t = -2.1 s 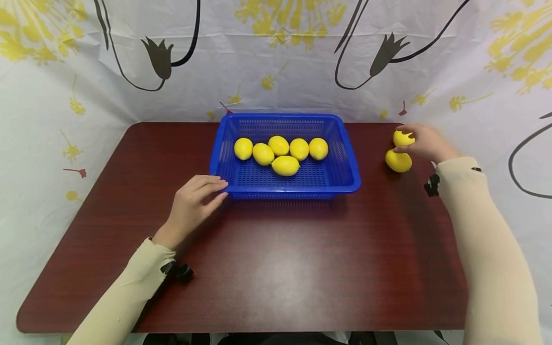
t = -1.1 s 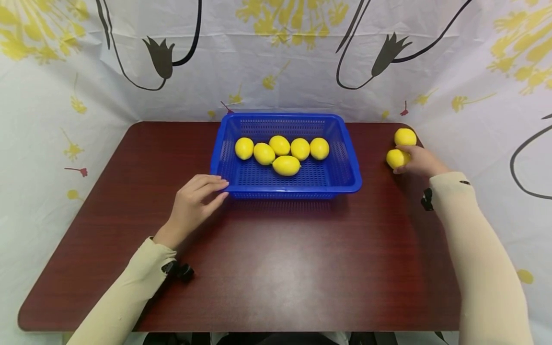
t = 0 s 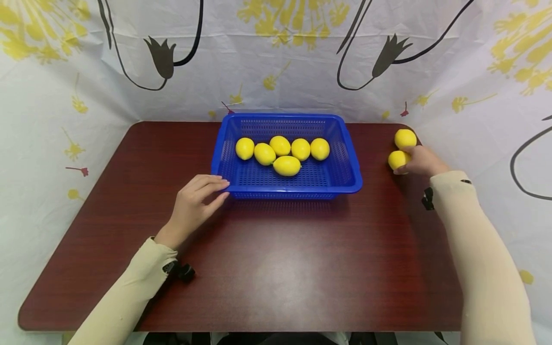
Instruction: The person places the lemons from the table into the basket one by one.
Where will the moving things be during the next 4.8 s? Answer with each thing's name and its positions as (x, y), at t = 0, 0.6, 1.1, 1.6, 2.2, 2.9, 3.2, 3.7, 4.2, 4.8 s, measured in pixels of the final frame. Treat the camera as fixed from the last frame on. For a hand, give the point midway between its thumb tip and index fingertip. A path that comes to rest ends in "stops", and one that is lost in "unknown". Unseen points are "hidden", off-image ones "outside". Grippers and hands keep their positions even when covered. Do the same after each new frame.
yellow lemon: (399, 161) (402, 151) (403, 141) (401, 131) (393, 126) (370, 127) (358, 127) (346, 128) (330, 132) (310, 135)
right hand: (402, 161) (406, 153) (405, 142) (405, 131) (396, 127) (372, 128) (360, 127) (348, 129) (333, 133) (313, 136)

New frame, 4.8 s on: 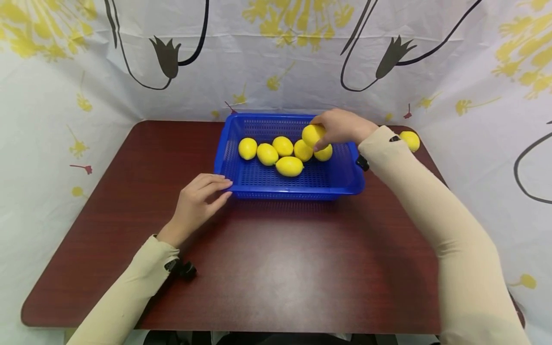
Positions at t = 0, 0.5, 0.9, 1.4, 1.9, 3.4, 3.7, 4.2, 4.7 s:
yellow lemon: (314, 136) (297, 136) (282, 137) (269, 136) (260, 138) (258, 161) (259, 165) stops
right hand: (316, 137) (299, 138) (284, 139) (270, 137) (262, 141) (261, 164) (262, 168) stops

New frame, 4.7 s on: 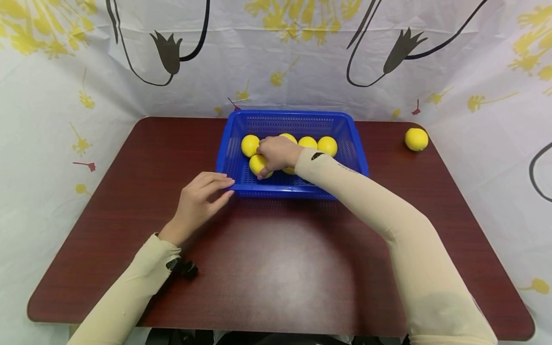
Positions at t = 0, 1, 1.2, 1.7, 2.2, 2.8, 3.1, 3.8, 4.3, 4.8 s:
right hand: (264, 169) (265, 169) (266, 169) (267, 156) (279, 139) (287, 136) (296, 135) (327, 130) (358, 124) (388, 112)

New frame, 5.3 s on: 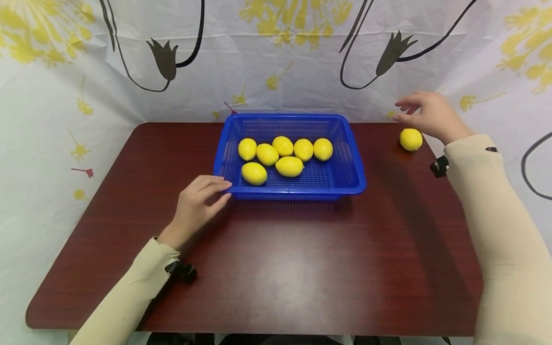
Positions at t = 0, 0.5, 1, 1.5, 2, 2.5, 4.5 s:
yellow lemon: (411, 140) (411, 140) (411, 140) (411, 140) (411, 140) (408, 138) (401, 147)
right hand: (400, 111) (416, 106) (422, 105) (421, 115) (413, 130) (410, 137) (406, 147)

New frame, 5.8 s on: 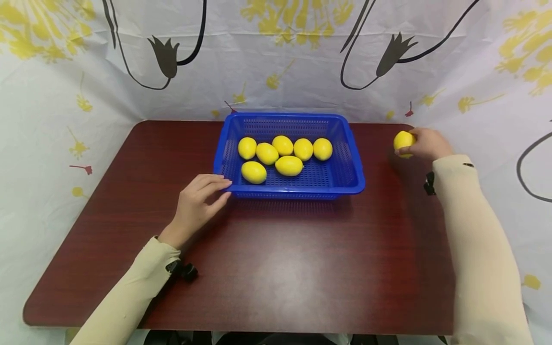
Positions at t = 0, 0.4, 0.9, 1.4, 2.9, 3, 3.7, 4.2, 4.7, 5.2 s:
yellow lemon: (405, 145) (407, 138) (406, 130) (391, 129) (341, 126) (335, 128) (317, 135) (306, 142) (300, 144) (295, 143)
right hand: (407, 145) (409, 138) (408, 128) (393, 132) (341, 127) (336, 129) (320, 135) (309, 141) (302, 143) (297, 142)

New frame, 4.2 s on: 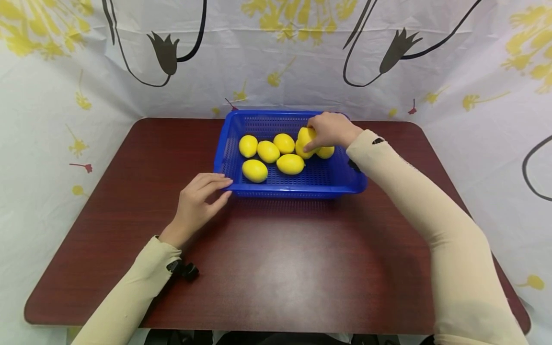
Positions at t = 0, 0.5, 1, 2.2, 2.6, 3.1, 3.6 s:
yellow lemon: (308, 140) (302, 142) (296, 141) (294, 153) (296, 156) stops
yellow lemon: (291, 164) (291, 164) (291, 164) (284, 172) stops
right hand: (311, 140) (304, 142) (299, 140) (297, 152) (300, 160) stops

